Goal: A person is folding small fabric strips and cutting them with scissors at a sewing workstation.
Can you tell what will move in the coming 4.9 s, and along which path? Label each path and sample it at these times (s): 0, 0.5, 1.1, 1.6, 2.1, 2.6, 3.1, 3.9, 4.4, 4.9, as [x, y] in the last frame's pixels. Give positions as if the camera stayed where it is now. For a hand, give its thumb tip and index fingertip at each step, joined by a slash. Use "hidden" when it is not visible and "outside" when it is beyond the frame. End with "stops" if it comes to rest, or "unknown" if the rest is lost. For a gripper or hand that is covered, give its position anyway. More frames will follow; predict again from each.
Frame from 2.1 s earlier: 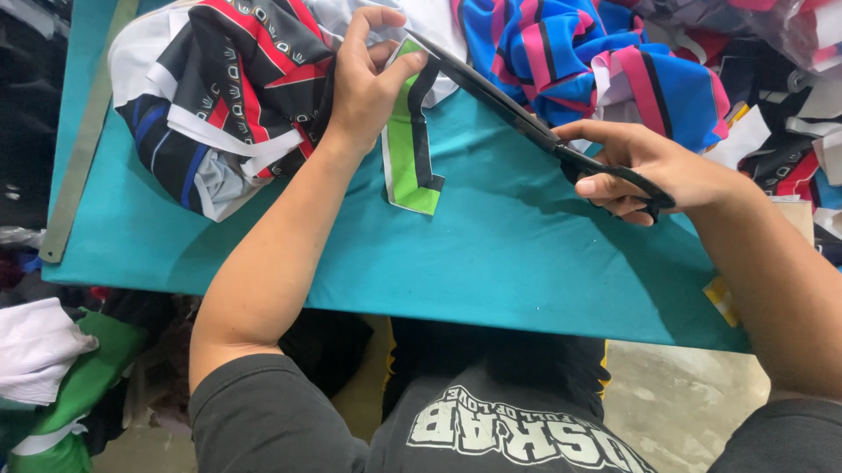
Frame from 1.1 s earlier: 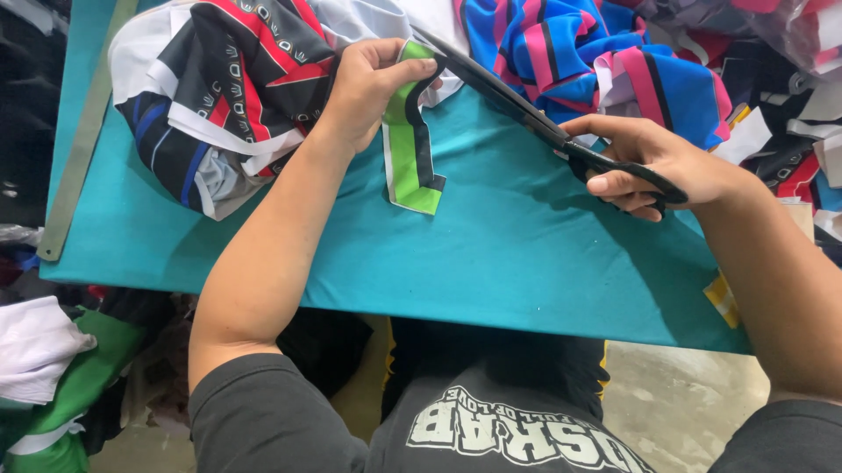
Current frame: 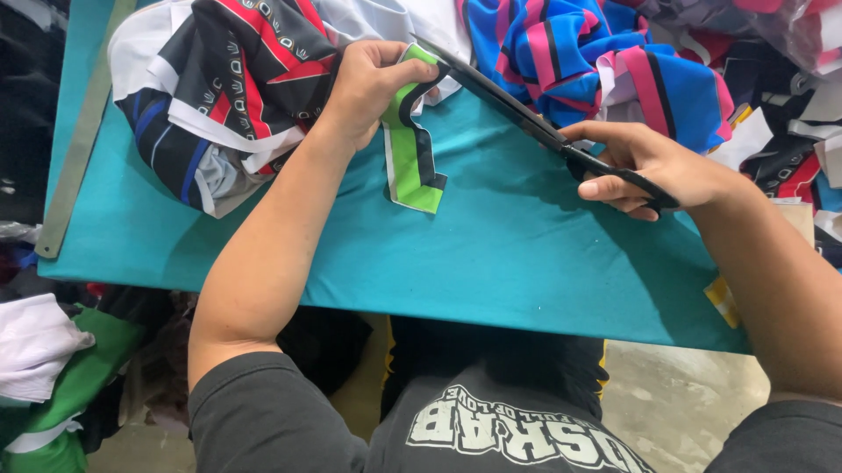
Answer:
right hand: [584, 194]/[551, 138] [576, 199]/[550, 137] [581, 200]/[551, 143] [574, 201]/[550, 142] [572, 202]/[548, 143] [569, 202]/[538, 156] [562, 204]/[536, 155] [561, 208]/[535, 155] [549, 206]/[529, 162] [548, 208]/[527, 161]

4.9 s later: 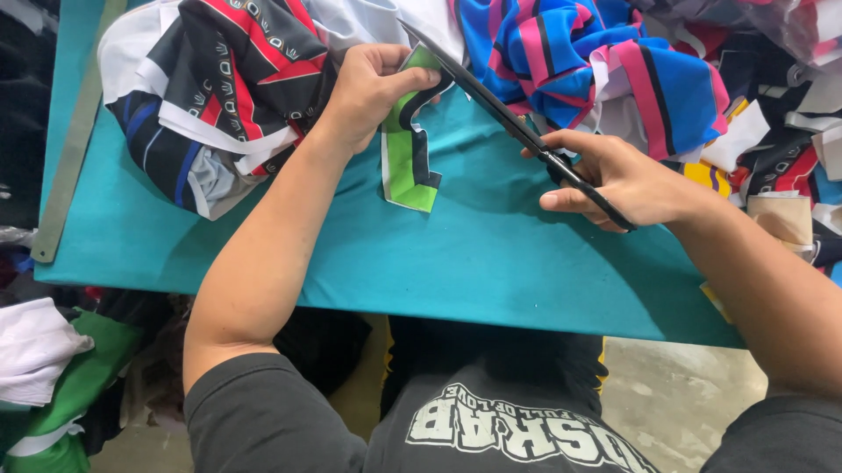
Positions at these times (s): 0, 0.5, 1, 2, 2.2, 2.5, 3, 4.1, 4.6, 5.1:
large black scissors: [530, 141] [537, 121] [544, 72] stops
green and black fabric strip: [404, 131] [404, 132] [404, 131] [407, 131] [402, 132] [410, 135] [406, 138] [408, 157] [489, 174] [495, 160]
left hand: [439, 78]/[444, 73] [443, 80]/[443, 83] [435, 66]/[432, 75] [439, 70]/[442, 72] [442, 73]/[441, 77] [450, 80]/[446, 83] [451, 81]/[443, 86] [463, 102]/[446, 104] [503, 177]/[503, 170] [502, 170]/[501, 163]
right hand: [544, 205]/[522, 157] [543, 193]/[539, 128] [574, 153]/[575, 90] [468, 75]/[465, 69] [467, 78]/[472, 76] [470, 92]/[475, 85] [489, 74]/[492, 74] unknown

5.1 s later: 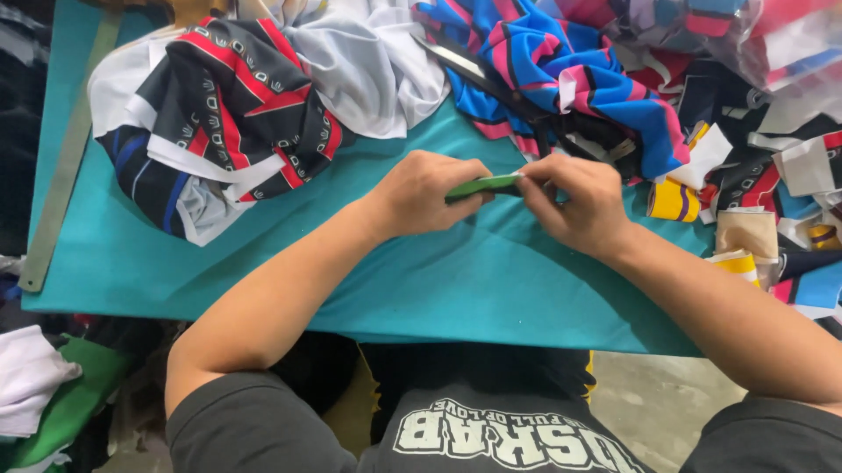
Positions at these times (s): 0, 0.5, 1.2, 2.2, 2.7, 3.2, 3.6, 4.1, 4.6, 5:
green and black fabric strip: [476, 187] [479, 178] [561, 93] [567, 211] [526, 217] [475, 223] [507, 217] [507, 196] stops
left hand: [483, 196]/[481, 189] [482, 185]/[481, 183] [440, 122]/[442, 116] [467, 225]/[463, 206] [485, 215]/[488, 203] [489, 201]/[485, 201] [486, 217]/[488, 197] [482, 191]/[474, 178] [481, 184]/[475, 181] [489, 198]/[482, 192]
right hand: [517, 182]/[513, 182] [538, 169]/[533, 171] [713, 63]/[694, 83] [688, 177]/[682, 185] [563, 191]/[557, 193] [496, 211]/[478, 219] [509, 204]/[491, 167] [510, 197]/[503, 190] [507, 193]/[496, 183] [509, 192]/[493, 179]

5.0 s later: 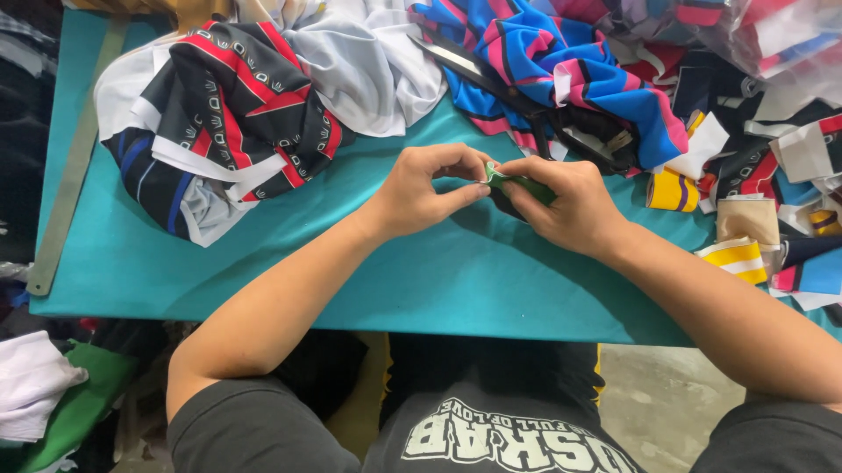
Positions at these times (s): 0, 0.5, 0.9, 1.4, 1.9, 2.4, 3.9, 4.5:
green and black fabric strip: [509, 188] [506, 190] [508, 187] [507, 189] [504, 177] [504, 170] [526, 163] [518, 183]
left hand: [490, 188]/[483, 182] [484, 188]/[481, 182] [488, 194]/[487, 186] [475, 181]/[481, 177] [462, 165]/[466, 162] [457, 159]/[458, 154] [468, 173]/[469, 160] [480, 205]/[492, 197]
right hand: [509, 183]/[493, 170] [506, 186]/[491, 174] [510, 187]/[494, 176] [508, 195]/[497, 178] [517, 188]/[510, 165] [522, 184]/[515, 171] [558, 148]/[559, 135] [548, 158]/[543, 147]

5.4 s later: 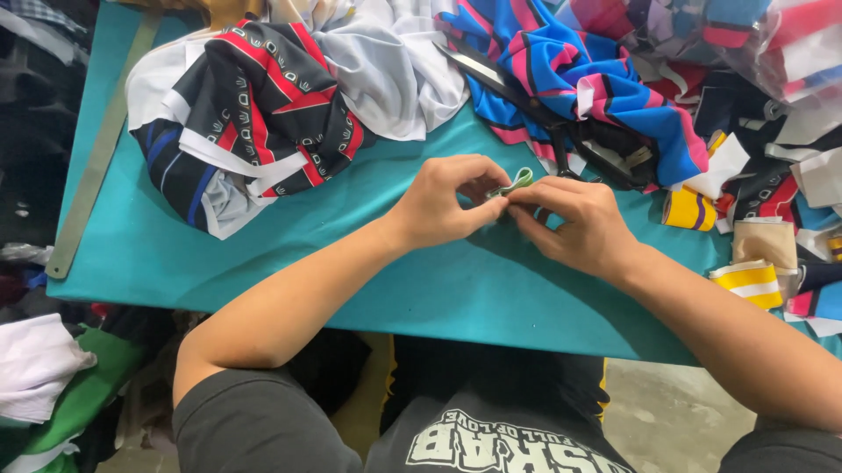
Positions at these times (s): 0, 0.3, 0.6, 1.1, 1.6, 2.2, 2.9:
green and black fabric strip: [513, 187] [511, 197] [513, 193] [516, 202] [505, 205] [509, 210] [512, 200]
left hand: [505, 199]/[508, 186] [494, 194]/[513, 186] [498, 193]/[506, 181] [507, 203]/[516, 191] [504, 200]/[503, 185] [504, 205]/[501, 192] [494, 183]/[502, 186]
right hand: [516, 205]/[504, 201] [519, 202]/[510, 178] [528, 194]/[518, 187] [518, 206]/[509, 196] [510, 206]/[507, 191] [520, 209]/[505, 194] [528, 194]/[512, 192]

